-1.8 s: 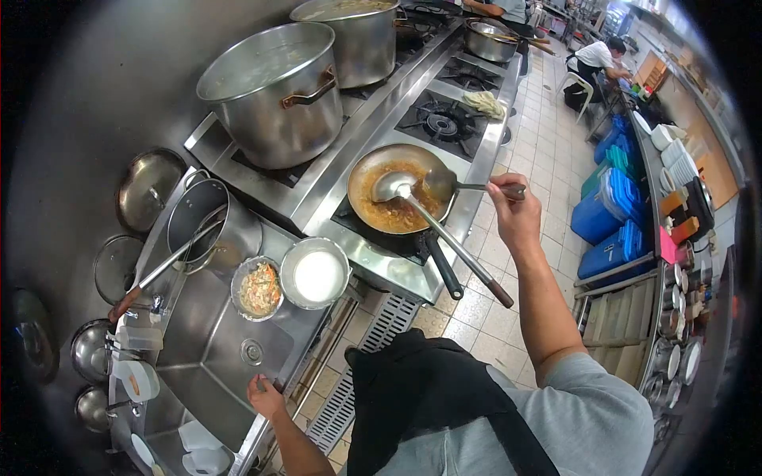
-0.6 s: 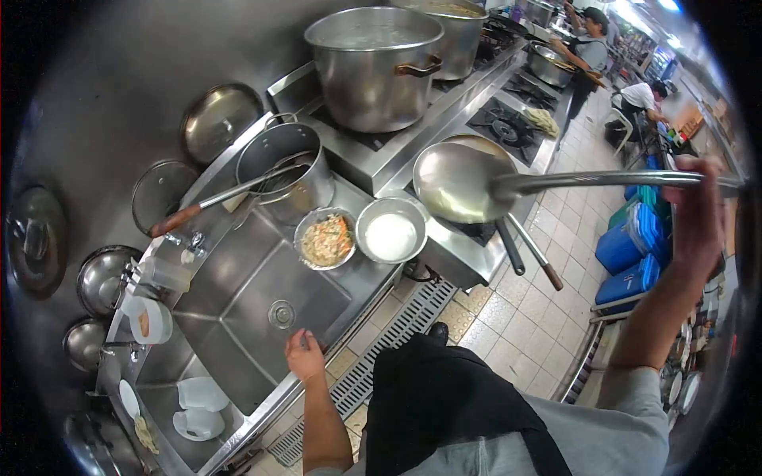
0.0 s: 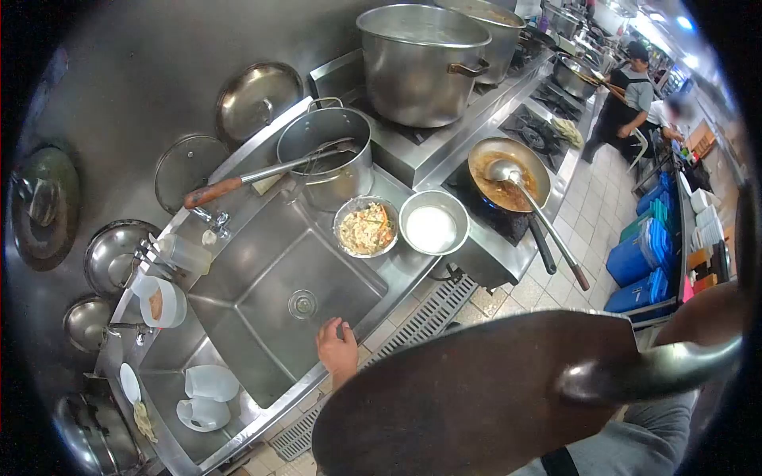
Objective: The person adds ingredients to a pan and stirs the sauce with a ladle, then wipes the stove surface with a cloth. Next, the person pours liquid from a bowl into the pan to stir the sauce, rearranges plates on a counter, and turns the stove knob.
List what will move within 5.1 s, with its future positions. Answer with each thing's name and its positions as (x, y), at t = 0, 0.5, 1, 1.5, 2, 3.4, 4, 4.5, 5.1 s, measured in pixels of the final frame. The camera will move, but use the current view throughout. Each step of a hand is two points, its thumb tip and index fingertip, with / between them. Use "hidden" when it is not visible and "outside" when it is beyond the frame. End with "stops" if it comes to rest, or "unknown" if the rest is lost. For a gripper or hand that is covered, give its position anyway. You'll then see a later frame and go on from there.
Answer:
metal spoon with black handle: hidden hidden (342, 123) (366, 152) stops
long metal ladle with wooden handle: (542, 218) (542, 218) (542, 218) (542, 218) (533, 208) (489, 260) (488, 259) stops

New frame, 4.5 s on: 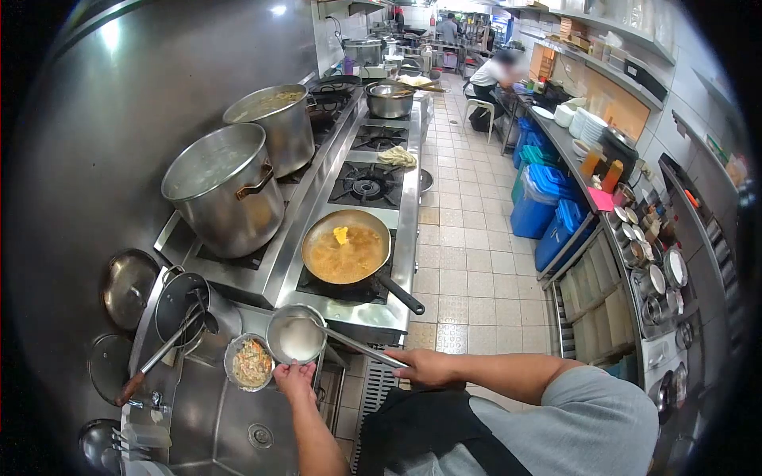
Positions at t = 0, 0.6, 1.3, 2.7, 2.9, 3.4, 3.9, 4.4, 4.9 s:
long metal ladle with wooden handle: (351, 344) (344, 346) (352, 354) (344, 350) (344, 349) (342, 350) (336, 339) (348, 349) (338, 340)

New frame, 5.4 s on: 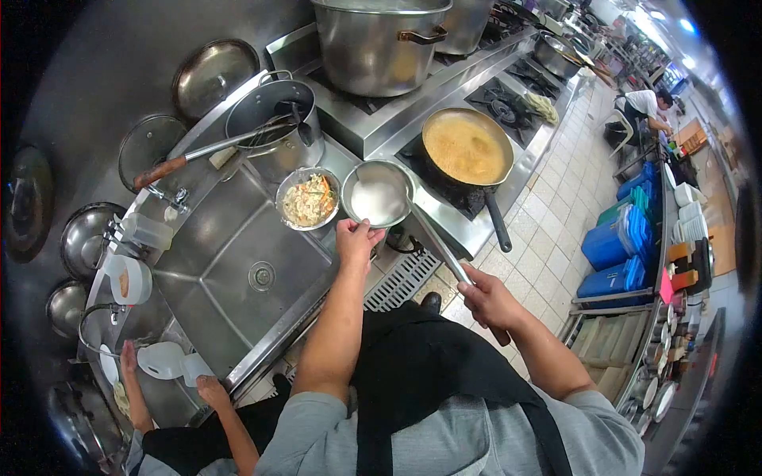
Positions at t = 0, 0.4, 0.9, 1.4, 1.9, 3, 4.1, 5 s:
long metal ladle with wooden handle: (437, 243) (435, 226) (439, 240) (432, 229) (438, 244) (446, 252) (448, 245) (447, 240)
right hand: (462, 286)/(456, 268) (467, 282)/(469, 257) (464, 283)/(457, 269) (466, 286)/(469, 258) (464, 289)/(455, 274) (469, 296)/(460, 277) (481, 291)/(473, 271) (493, 298)/(491, 270)

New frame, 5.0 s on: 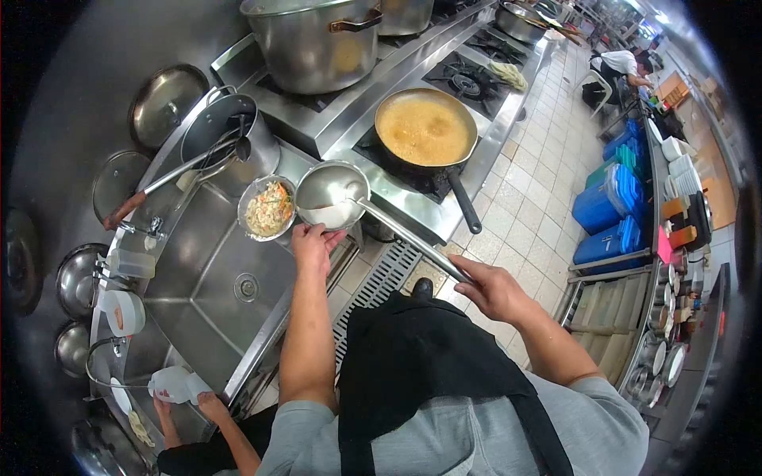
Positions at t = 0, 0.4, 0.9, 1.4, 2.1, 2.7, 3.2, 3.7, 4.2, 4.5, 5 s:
long metal ladle with wooden handle: (401, 232) (476, 167) (474, 167) (497, 156) (479, 172) (480, 155) (487, 165) (473, 160) (490, 163) (483, 155) (487, 169)
metal bowl of white liquid: (332, 198) (350, 175) (362, 125) (386, 95) (400, 85) (407, 79) (409, 77) stops
left hand: (323, 223)/(318, 220) (339, 204)/(333, 204) (353, 152)/(345, 152) (374, 116)/(366, 115) (389, 109)/(378, 104) (396, 102)/(385, 96) (399, 99)/(386, 94) stops
right hand: (460, 288)/(455, 258) (503, 232)/(497, 201) (489, 185)/(479, 177) (517, 189)/(506, 173) (502, 190)/(485, 184) (489, 193)/(490, 173) (508, 190)/(493, 183) (485, 192)/(483, 173) (508, 195)/(498, 182) (493, 199)/(495, 174) (510, 190)/(493, 184)

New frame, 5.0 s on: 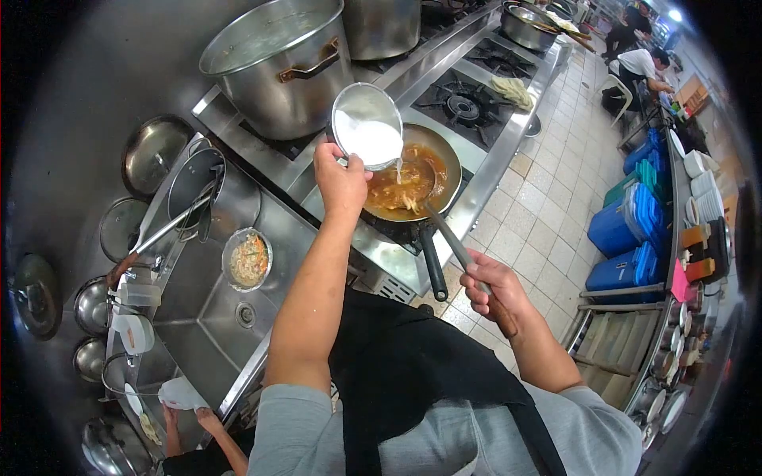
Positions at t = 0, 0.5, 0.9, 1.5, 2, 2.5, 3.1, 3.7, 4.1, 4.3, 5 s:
long metal ladle with wooden handle: (450, 238) (448, 220) (452, 237) (447, 214) (463, 230) (458, 211) (464, 236) (456, 206) (438, 233) (458, 225) (460, 209)
metal bowl of white liquid: (367, 126) (369, 125) (368, 124) (321, 183) (307, 250) (303, 250) (303, 250) (305, 250) (321, 238) (324, 236) (309, 199)
left hand: (355, 156)/(342, 152) (356, 154)/(343, 150) (357, 154)/(343, 150) (310, 215)/(303, 214) (301, 279)/(295, 277) (301, 280)/(295, 278) (301, 281)/(295, 279) (302, 280)/(297, 277) (312, 270)/(308, 267) (314, 266)/(310, 266) (299, 233)/(292, 234)
right hand: (473, 266)/(459, 254) (455, 264)/(462, 233) (477, 265)/(462, 253) (457, 259)/(461, 231) (484, 270)/(476, 251) (468, 260)/(474, 229) (485, 273)/(477, 251) (465, 259)/(473, 228) (466, 256)/(453, 242) (480, 270)/(477, 245) (467, 254)/(473, 224)

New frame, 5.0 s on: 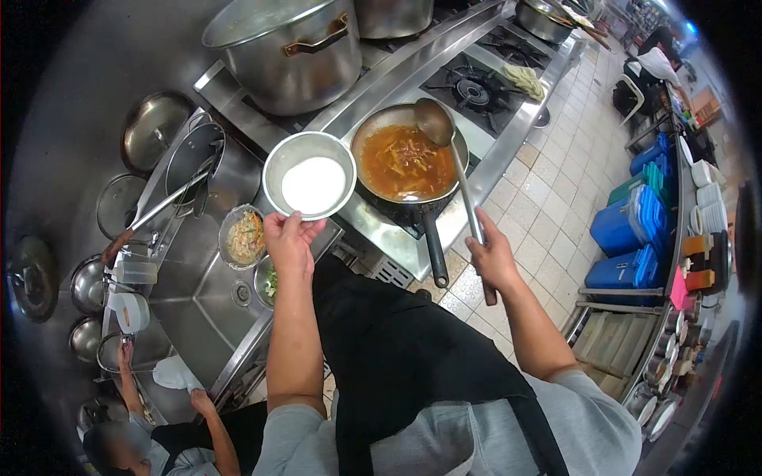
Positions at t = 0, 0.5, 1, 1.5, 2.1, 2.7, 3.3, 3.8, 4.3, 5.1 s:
long metal ladle with wooden handle: (466, 194) (459, 225) (464, 192) (460, 219) (444, 219) (477, 194) (465, 232) (465, 187) (500, 199) (490, 166)
metal bowl of white liquid: (310, 176) (321, 136) (347, 117) (363, 111) (370, 101) (305, 207) (320, 295) (323, 305) (354, 302) (375, 350)
left hand: (297, 211)/(290, 212) (306, 169)/(297, 170) (334, 146)/(322, 144) (350, 140)/(337, 137) (357, 131)/(343, 127) (295, 250)/(286, 251) (315, 334)/(308, 334) (325, 343)/(319, 344) (372, 340)/(366, 346) (400, 377)/(391, 379)
right hand: (470, 241)/(478, 210) (478, 257)/(468, 235) (467, 243)/(476, 206) (476, 262)/(469, 237) (461, 252)/(455, 229) (483, 246)/(490, 212) (491, 260)/(478, 240) (478, 240)/(480, 204) (536, 217)/(513, 202) (521, 207)/(509, 180)

